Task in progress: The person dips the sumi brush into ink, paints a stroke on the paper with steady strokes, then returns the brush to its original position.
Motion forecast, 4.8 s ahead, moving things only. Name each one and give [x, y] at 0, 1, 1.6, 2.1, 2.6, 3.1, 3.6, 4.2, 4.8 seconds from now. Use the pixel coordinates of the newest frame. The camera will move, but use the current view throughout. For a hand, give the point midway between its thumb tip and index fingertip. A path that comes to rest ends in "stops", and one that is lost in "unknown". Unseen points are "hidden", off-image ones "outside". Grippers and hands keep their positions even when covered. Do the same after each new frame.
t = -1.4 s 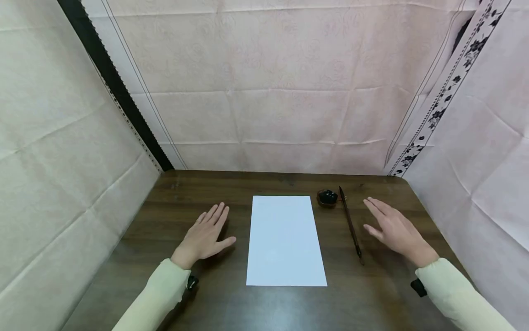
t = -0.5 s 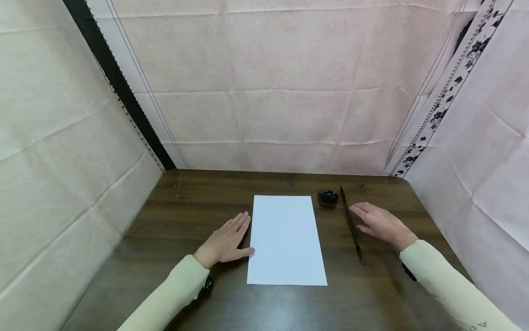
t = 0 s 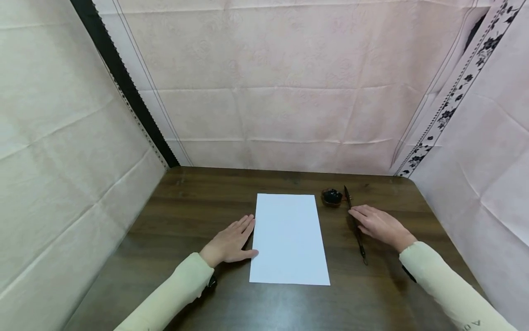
dark sumi brush: [356, 224] [355, 223] [354, 223] [353, 222] [351, 217] [350, 201] [350, 185] [353, 167] [349, 161]
right hand: [353, 219] [350, 219] [352, 223] [351, 221] [348, 216] [350, 200] [348, 181] [346, 171] [342, 164]

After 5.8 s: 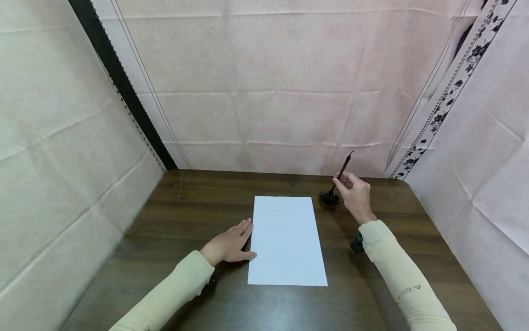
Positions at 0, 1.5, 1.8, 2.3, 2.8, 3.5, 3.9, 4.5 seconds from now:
right hand: [333, 178] [336, 180] [335, 175] [335, 178] [344, 178] [340, 175] stops

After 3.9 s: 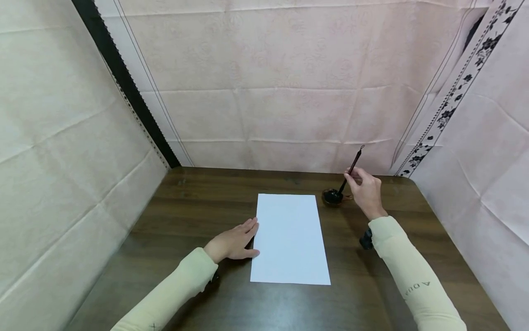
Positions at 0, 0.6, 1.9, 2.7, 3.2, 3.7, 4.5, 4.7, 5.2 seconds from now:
dark sumi brush: [350, 172] [350, 171] [354, 175] [347, 151] [318, 164] [303, 185] [286, 205] [284, 207] [283, 208]
right hand: [344, 173] [344, 172] [349, 175] [336, 155] [310, 166] [296, 187] [280, 207] [279, 209] [275, 211]

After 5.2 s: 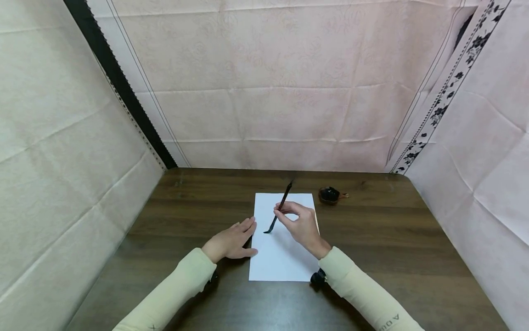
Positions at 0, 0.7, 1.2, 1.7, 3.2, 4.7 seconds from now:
dark sumi brush: [280, 207] [286, 207] [291, 207] [300, 208] [321, 193] [350, 201]
right hand: [273, 210] [279, 211] [285, 212] [293, 212] [314, 198] [350, 201]

